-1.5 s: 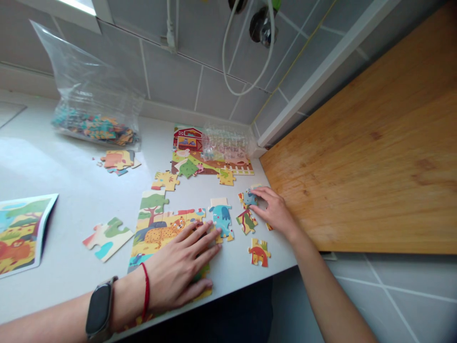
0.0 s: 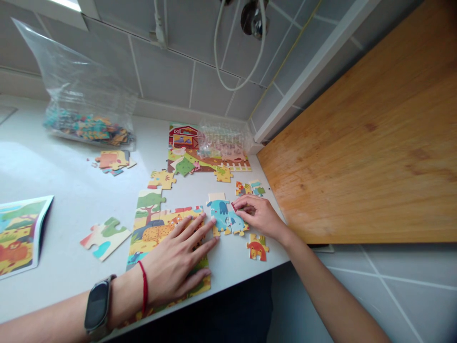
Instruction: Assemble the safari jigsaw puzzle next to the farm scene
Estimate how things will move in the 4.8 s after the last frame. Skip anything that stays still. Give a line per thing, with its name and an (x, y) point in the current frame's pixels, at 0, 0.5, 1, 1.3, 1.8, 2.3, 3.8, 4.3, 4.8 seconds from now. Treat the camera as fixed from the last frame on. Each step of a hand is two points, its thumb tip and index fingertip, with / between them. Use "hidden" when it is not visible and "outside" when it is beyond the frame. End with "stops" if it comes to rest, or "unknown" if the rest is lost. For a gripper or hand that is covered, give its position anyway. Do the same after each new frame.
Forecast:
dark red and green puzzle piece: (245, 207) (246, 205) (243, 204) (245, 199) stops
left hand: (207, 268)/(219, 239) (211, 271)/(223, 238) (220, 262)/(233, 235) (220, 261)/(232, 236) (220, 255)/(229, 240) (223, 284)/(224, 281) (223, 281)/(224, 281) (224, 282)/(223, 284) (224, 285)/(219, 281)
right hand: (238, 211)/(234, 212) (245, 209)/(237, 202) (248, 214)/(240, 204) (256, 207)/(244, 200) (236, 232)/(229, 220) (239, 221)/(236, 208) (254, 186)/(256, 180) (267, 188)/(267, 183) (264, 206)/(262, 198)

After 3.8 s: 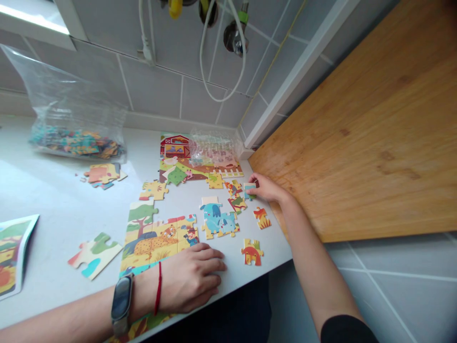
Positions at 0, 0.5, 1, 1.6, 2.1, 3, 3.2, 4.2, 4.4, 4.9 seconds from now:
cream, green and blue puzzle piece: (249, 191) (256, 195) (253, 198) stops
orange and yellow puzzle piece: (101, 172) (101, 172) (101, 172) (101, 172) (101, 172) (100, 185) (94, 184) hidden hidden hidden
yellow-green puzzle piece: hidden hidden hidden hidden hidden (113, 214) (113, 214) (115, 210) (132, 192) hidden
left hand: (218, 290)/(219, 290) (218, 291)/(218, 293) (219, 294)/(214, 290) (95, 178)/(96, 165) (110, 180)/(103, 168) (114, 181)/(108, 185) (100, 180)/(94, 180) (119, 217)/(125, 200) (117, 201)/(133, 194) (122, 223)/(82, 230)
right hand: (246, 191)/(248, 185) (258, 193)/(258, 188) (256, 211)/(255, 202) stops

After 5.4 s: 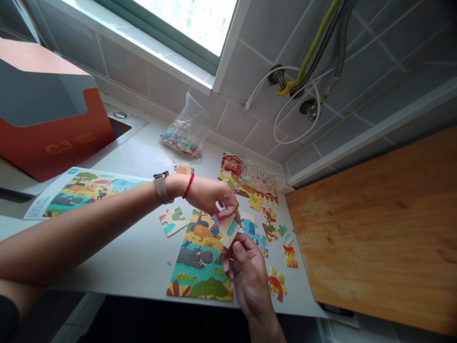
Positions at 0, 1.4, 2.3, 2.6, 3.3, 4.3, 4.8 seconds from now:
cream puzzle piece with blue cloud: (229, 229) (234, 261) (236, 262) (231, 252) (232, 216) (243, 222) (248, 210)
left hand: (217, 212)/(218, 217) (222, 236)/(219, 225) (227, 249)/(222, 250) (221, 236)/(218, 239) (224, 212)/(224, 210) (238, 216)/(243, 209) (242, 216)/(250, 199)
right hand: (237, 242)/(232, 243) (227, 272)/(243, 246) (226, 272)/(242, 245) (232, 266)/(239, 245) (262, 243)/(259, 235) (250, 218)/(246, 211) (254, 215)/(252, 206)

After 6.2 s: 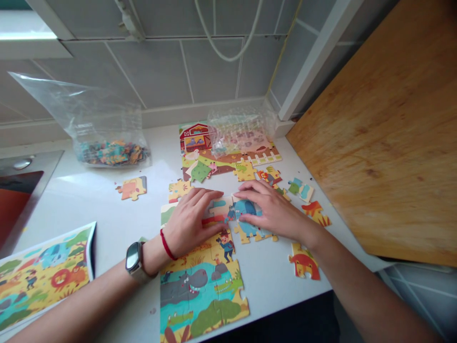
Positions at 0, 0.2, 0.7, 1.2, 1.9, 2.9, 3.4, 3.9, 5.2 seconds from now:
baby elephant puzzle piece: (266, 232) (266, 232) (267, 232) (266, 233) (262, 222) (257, 223) (260, 223) (259, 223) (258, 219)
big elephant head puzzle piece: (245, 213) (245, 212) (245, 213) (245, 212) (242, 210) (236, 210) (239, 211) (236, 211) (233, 210)
left hand: (228, 225)/(223, 197) (229, 221)/(225, 201) (229, 220)/(228, 207) (227, 219)/(229, 209) (225, 214)/(228, 204) (205, 209)/(220, 213) (219, 218)/(227, 206) (217, 217)/(224, 212) (196, 207)/(207, 215)
right hand: (242, 216)/(231, 197) (242, 215)/(231, 197) (242, 215)/(231, 198) (244, 225)/(231, 199) (255, 236)/(236, 204) (247, 239)/(229, 208) (255, 235)/(233, 208) (257, 230)/(238, 220) (260, 201)/(249, 197)

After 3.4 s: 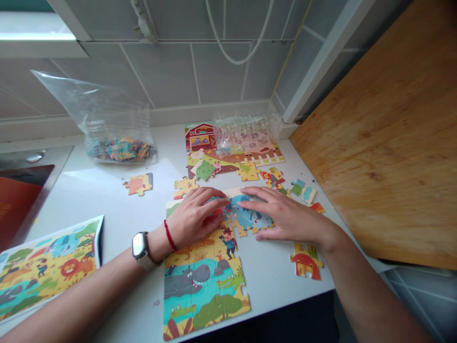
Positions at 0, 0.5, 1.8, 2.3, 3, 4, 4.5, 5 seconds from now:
left hand: (222, 215)/(230, 204) (221, 214)/(227, 209) (200, 204)/(212, 212) (194, 199)/(208, 207) (151, 311)/(171, 306) (135, 308)/(151, 302) (162, 267)/(175, 260) (186, 251)/(198, 250)
right hand: (257, 233)/(236, 206) (259, 228)/(241, 218) (263, 199)/(253, 195) (285, 169)/(278, 170) (291, 164)/(282, 164) (301, 161)/(292, 162) (303, 160)/(294, 162) (313, 157)/(303, 158)

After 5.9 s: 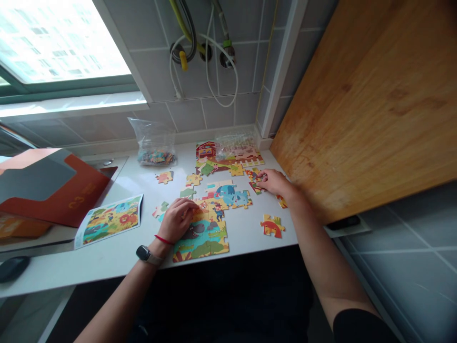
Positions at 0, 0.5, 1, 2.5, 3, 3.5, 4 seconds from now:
cream, green and blue puzzle piece: (276, 180) (275, 178) (268, 169) (226, 191) stops
green foliage puzzle piece: (206, 169) (206, 169) (206, 169) (206, 169) (206, 169) (206, 170) (198, 185)
left hand: (191, 208)/(199, 211) (191, 208)/(198, 210) (190, 207)/(197, 210) (188, 211)/(196, 213) (191, 195)/(197, 191) (206, 176)/(206, 161) (194, 190)/(200, 176)
right hand: (255, 184)/(257, 179) (272, 183)/(270, 174) (269, 170)/(269, 165) (267, 155)/(268, 156) (250, 163)/(251, 164) (246, 167)/(246, 168) (246, 168)/(245, 169)

